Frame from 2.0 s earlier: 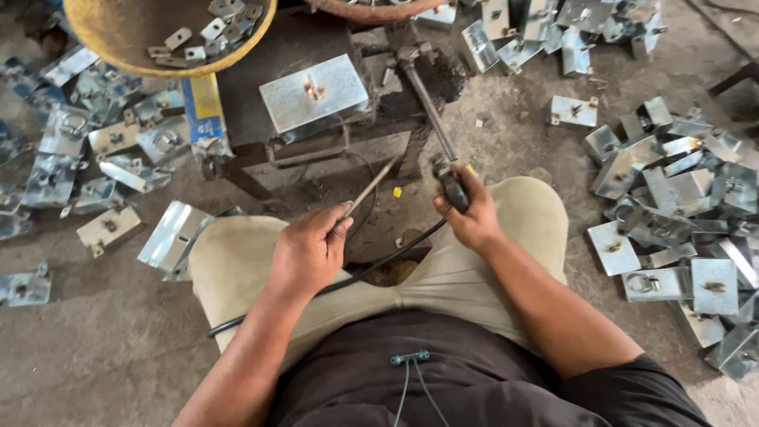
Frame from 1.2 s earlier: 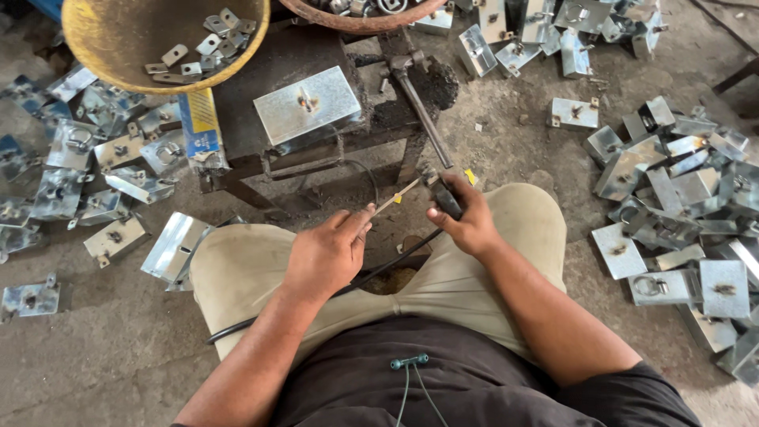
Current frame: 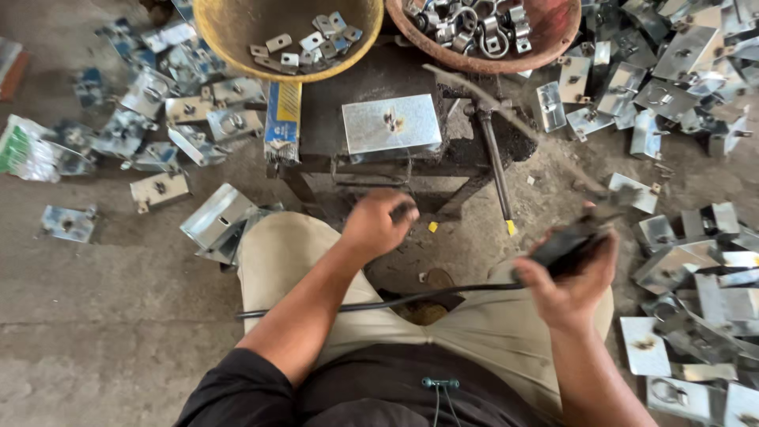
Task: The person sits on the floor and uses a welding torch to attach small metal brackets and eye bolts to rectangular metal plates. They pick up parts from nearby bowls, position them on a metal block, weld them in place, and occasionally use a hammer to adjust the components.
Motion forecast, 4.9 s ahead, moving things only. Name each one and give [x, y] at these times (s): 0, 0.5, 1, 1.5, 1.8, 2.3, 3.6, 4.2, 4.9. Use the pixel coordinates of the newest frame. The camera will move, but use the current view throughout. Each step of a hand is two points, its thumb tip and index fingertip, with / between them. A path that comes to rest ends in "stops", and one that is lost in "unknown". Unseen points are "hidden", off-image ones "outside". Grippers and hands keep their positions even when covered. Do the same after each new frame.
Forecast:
black electrode holder with cable: [569, 246] [377, 250] [355, 264] [358, 255] [351, 259] [354, 257] [361, 257] [540, 200] [599, 202]
welding rod: [517, 122] [358, 169] [329, 182] [339, 177] [328, 183] [335, 184] [342, 179] [485, 127] [596, 86]
left hand: [418, 214]/[412, 203] [419, 258]/[418, 246] [422, 255]/[423, 244] [420, 256]/[421, 247] [417, 256]/[416, 248] [419, 258]/[420, 251] [420, 255]/[419, 248] [408, 236]/[407, 219] [369, 168]/[373, 89]
right hand: [518, 258]/[585, 211] [380, 288]/[382, 224] [361, 300]/[355, 236] [368, 292]/[358, 229] [361, 290]/[348, 233] [366, 292]/[352, 233] [373, 294]/[361, 233] [487, 216]/[555, 163] [631, 194]/[604, 186]

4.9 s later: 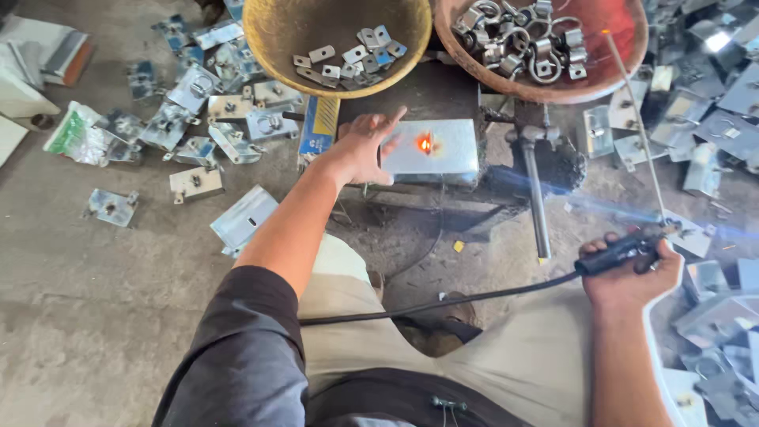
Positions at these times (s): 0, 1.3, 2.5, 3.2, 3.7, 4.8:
black electrode holder with cable: [626, 249] [615, 247] [610, 237] [610, 241] [628, 251] [544, 293]
welding rod: [638, 125] [607, 133] [596, 125] [596, 132] [626, 147] [477, 204]
small metal tab with hole: hidden hidden hidden [366, 166] [355, 169] [392, 161]
left hand: [386, 186]/[398, 107] [333, 65]/[328, 55] [330, 64]/[331, 56] [357, 153]/[352, 156] [348, 183]/[350, 185] [387, 169]/[383, 182]
right hand: [664, 246]/[635, 232] [646, 249]/[618, 231] [643, 235]/[611, 222] [639, 236]/[617, 218] [652, 244]/[637, 231] [497, 310]/[568, 267]

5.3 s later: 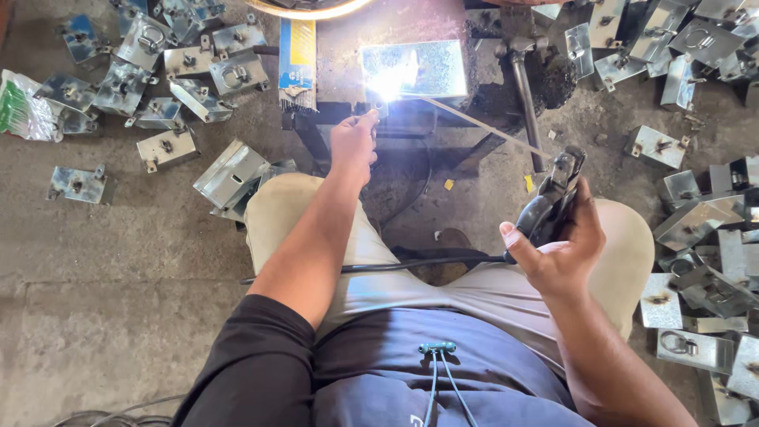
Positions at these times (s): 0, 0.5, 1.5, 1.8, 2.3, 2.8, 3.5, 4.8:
black electrode holder with cable: [549, 199] [564, 198] [569, 188] [556, 193] [582, 180] [317, 261] [279, 235] [251, 237]
welding rod: [477, 123] [491, 120] [494, 115] [482, 119] [523, 63] [292, 169] [265, 159] [241, 167]
small metal tab with hole: [378, 103] hidden hidden hidden [378, 98] [363, 98] stops
left hand: [375, 112]/[374, 124] [378, 108]/[373, 120] [375, 109]/[377, 117] [374, 107]/[379, 113] [379, 106]/[380, 116] [410, 138]/[413, 151] [425, 188]/[410, 184] [419, 187]/[402, 183]
right hand: [509, 226]/[560, 176] [522, 224]/[572, 175] [527, 213]/[567, 168] [514, 219]/[557, 169] [544, 220]/[605, 154] [346, 293]/[319, 251] [307, 266]/[271, 223] [285, 262]/[247, 230]

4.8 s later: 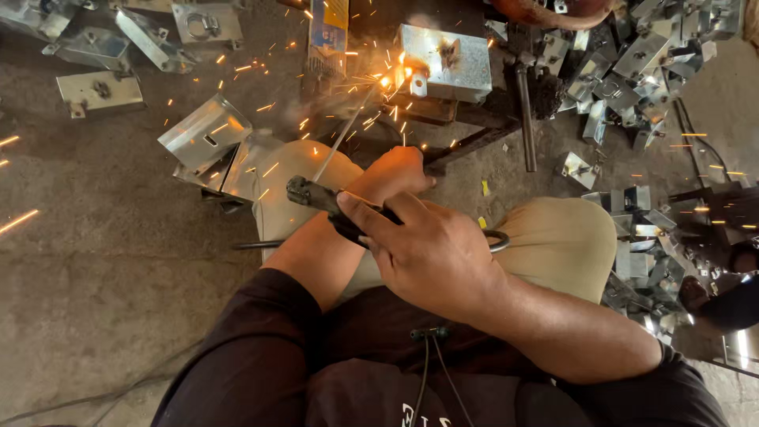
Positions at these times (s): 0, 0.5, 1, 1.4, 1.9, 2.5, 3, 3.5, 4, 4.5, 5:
black electrode holder with cable: [338, 210] [350, 206] [355, 202] [355, 202] [361, 200] [625, 182] [588, 183] [583, 183] [581, 168] [571, 165] [567, 163]
welding rod: [344, 130] [362, 129] [370, 127] [368, 127] [375, 127] [624, 54] [590, 83] [582, 89] [550, 84] [540, 84] [533, 87]
rectangular shiny metal box plate: [444, 61] [444, 61] [444, 61] [444, 61] [444, 61] [444, 61] [418, 68] [447, 79] [450, 74] [431, 62] [432, 60]
small metal tab with hole: [419, 83] [419, 83] [419, 83] [419, 83] [419, 83] [419, 83] [419, 83] [466, 29] [470, 27] [463, 30] hidden
left hand: [433, 184]/[411, 178] [433, 186]/[414, 182] [431, 190]/[411, 190] [427, 191]/[411, 186] [426, 190]/[413, 180] [480, 181]/[472, 154] [455, 96]/[453, 68] [394, 141]/[407, 120] [404, 129]/[379, 37] [366, 104]/outside [358, 155]/[365, 144]
right hand: [370, 241]/[343, 201] [378, 239]/[355, 195] [383, 235]/[359, 190] [384, 234]/[359, 188] [388, 231]/[367, 184] [691, 187]/[632, 167] [621, 175]/[589, 166] [609, 174]/[585, 164] [559, 171]/[593, 150] [541, 172]/[585, 150] [538, 175]/[583, 148]

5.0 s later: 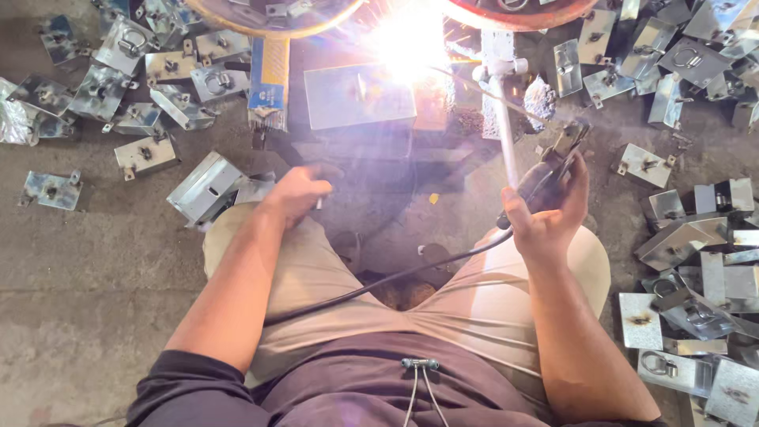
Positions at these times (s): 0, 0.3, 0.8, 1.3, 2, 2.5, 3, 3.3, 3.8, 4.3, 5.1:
black electrode holder with cable: [546, 173] [543, 175] [541, 175] [553, 184] [489, 222] [486, 231] [492, 225] [494, 222] [498, 219] [503, 216] [507, 209]
welding rod: [486, 94] [495, 100] [498, 100] [489, 82] [414, 140] [412, 151] [419, 148] [426, 148] [429, 146] [432, 146] [438, 139]
small metal tab with hole: [319, 202] [343, 196] [347, 186] [350, 176] [325, 129] [325, 128] [326, 128] [327, 126] [330, 127] [334, 126] hidden
left hand: [329, 191]/[342, 177] [344, 194]/[351, 176] [345, 195]/[352, 184] [348, 182]/[350, 156] [327, 135]/[331, 136] [333, 132]/[332, 143] [332, 132]/[332, 141] [331, 132]/[332, 140] [333, 132]/[334, 141] [336, 132]/[335, 140] [336, 125]/[338, 130]
right hand: [509, 192]/[566, 152] [507, 192]/[562, 151] [507, 193]/[568, 153] [511, 198]/[578, 160] [452, 248]/[508, 194] [446, 257]/[505, 199] [452, 255]/[513, 194] [455, 251]/[514, 191] [457, 248]/[514, 190] [462, 247]/[514, 191] [467, 236]/[511, 183]

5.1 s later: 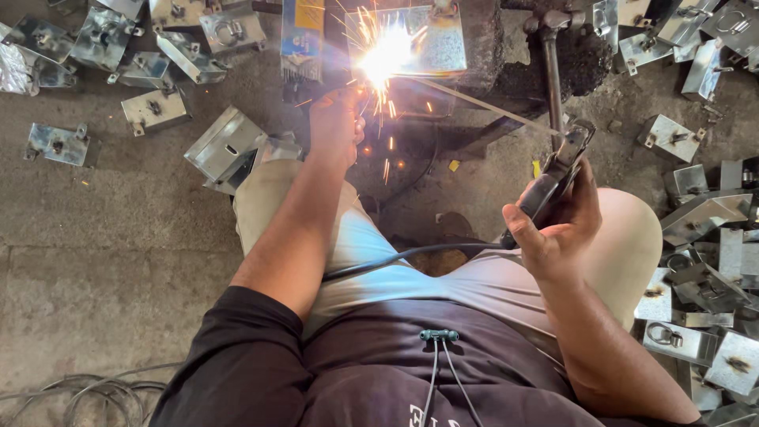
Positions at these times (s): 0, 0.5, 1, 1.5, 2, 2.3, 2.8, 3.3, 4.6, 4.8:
black electrode holder with cable: [553, 181] [553, 178] [553, 177] [552, 173] [313, 258] [301, 242] [295, 222] [291, 224] [299, 215] [299, 213]
welding rod: [484, 104] [484, 100] [483, 101] [510, 45] [288, 164] [284, 155] [281, 148] [282, 152] [288, 147] [289, 142]
left hand: [360, 88]/[362, 93] [361, 88]/[360, 95] [356, 85]/[358, 89] [382, 99]/[380, 114] [423, 206]/[419, 187] [423, 208]/[420, 187] [421, 212]/[420, 191] [424, 207]/[424, 186] [421, 203]/[423, 180] [421, 202]/[422, 178]
right hand: [509, 208]/[557, 155] [511, 203]/[559, 154] [510, 206]/[562, 148] [530, 208]/[589, 146] [335, 286]/[307, 252] [328, 268]/[293, 233] [323, 245]/[289, 211] [317, 245]/[286, 212] [316, 240]/[299, 202] [318, 239]/[301, 198]

